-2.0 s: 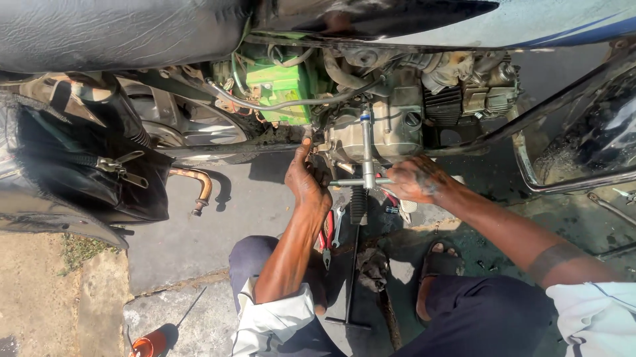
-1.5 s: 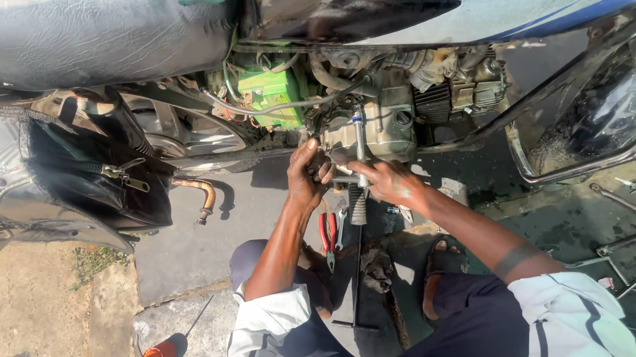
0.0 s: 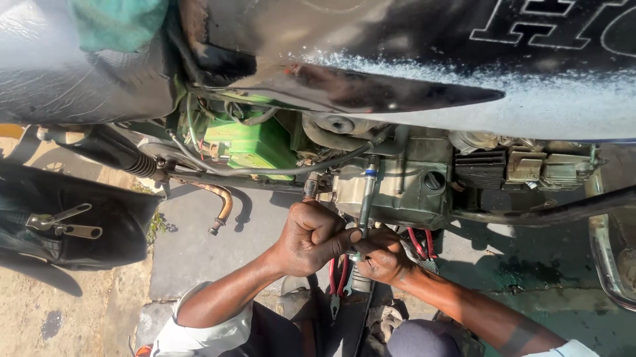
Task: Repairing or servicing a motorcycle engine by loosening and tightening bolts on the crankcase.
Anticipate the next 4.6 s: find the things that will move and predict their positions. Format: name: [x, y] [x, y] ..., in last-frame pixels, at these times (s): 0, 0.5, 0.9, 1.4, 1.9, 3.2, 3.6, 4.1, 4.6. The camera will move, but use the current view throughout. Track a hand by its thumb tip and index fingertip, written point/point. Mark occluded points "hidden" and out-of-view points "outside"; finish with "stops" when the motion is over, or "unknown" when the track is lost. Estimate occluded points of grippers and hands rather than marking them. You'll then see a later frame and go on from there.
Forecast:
steel T-handle socket wrench: [365, 218] [360, 241] [368, 246] [363, 186] [368, 204] [362, 198] [354, 203] [351, 216] [360, 216]
left hand: [356, 234]/[305, 240] [388, 218]/[334, 215] [398, 265]/[342, 241] [375, 233]/[326, 233] [314, 195]/[296, 235] [311, 186]/[328, 203] [267, 178]/[281, 196] [260, 192]/[270, 218] [273, 208]/[276, 220]
right hand: [361, 249]/[349, 242] [340, 226]/[350, 226] [356, 237]/[357, 227] [359, 238]/[365, 240] [347, 245]/[348, 235] [350, 241]/[358, 233] [333, 245]/[342, 222] [353, 257]/[348, 226] [374, 256]/[353, 230]

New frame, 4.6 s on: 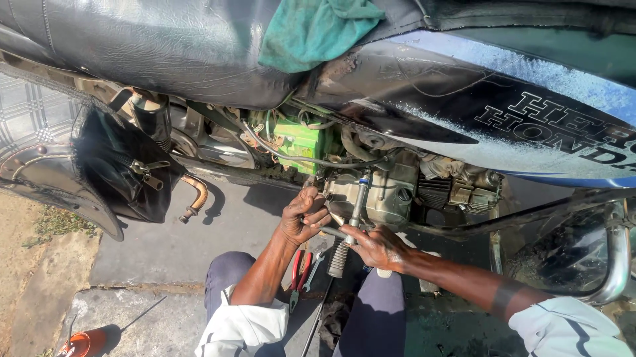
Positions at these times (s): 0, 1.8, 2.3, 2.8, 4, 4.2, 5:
steel T-handle socket wrench: [357, 213] [362, 187] [350, 187] [308, 209] [312, 204] stops
right hand: [353, 247]/[343, 225] [341, 207]/[346, 203] [339, 205]/[355, 178] [301, 214]/[303, 214] [306, 207]/[317, 193] [311, 206]/[320, 194] [311, 202]/[321, 194]

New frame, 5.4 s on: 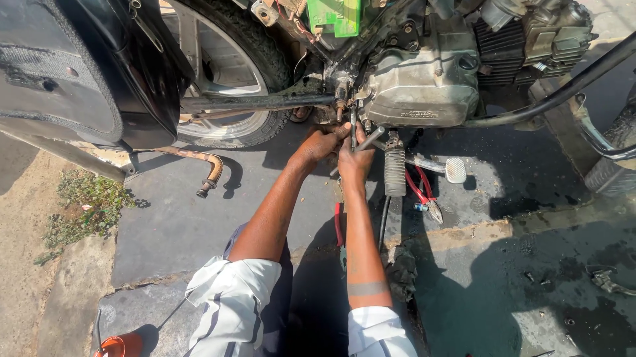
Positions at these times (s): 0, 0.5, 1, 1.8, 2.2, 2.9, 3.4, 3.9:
steel T-handle socket wrench: [354, 139] [357, 139] [361, 138] [363, 136] [363, 138] [360, 138] [358, 132] [336, 156]
left hand: [350, 127]/[351, 138] [356, 127]/[356, 138] [357, 125]/[357, 139] [354, 126]/[359, 142] [364, 145]/[363, 149] [362, 136]/[362, 145] [362, 130]/[359, 137] [351, 137]/[341, 135]
right hand: [348, 137]/[356, 121] [350, 134]/[357, 120] [353, 137]/[360, 122] [364, 128]/[361, 126] [370, 125]/[364, 124] [353, 137]/[357, 155] [357, 131]/[358, 147] [331, 176]/[333, 177]

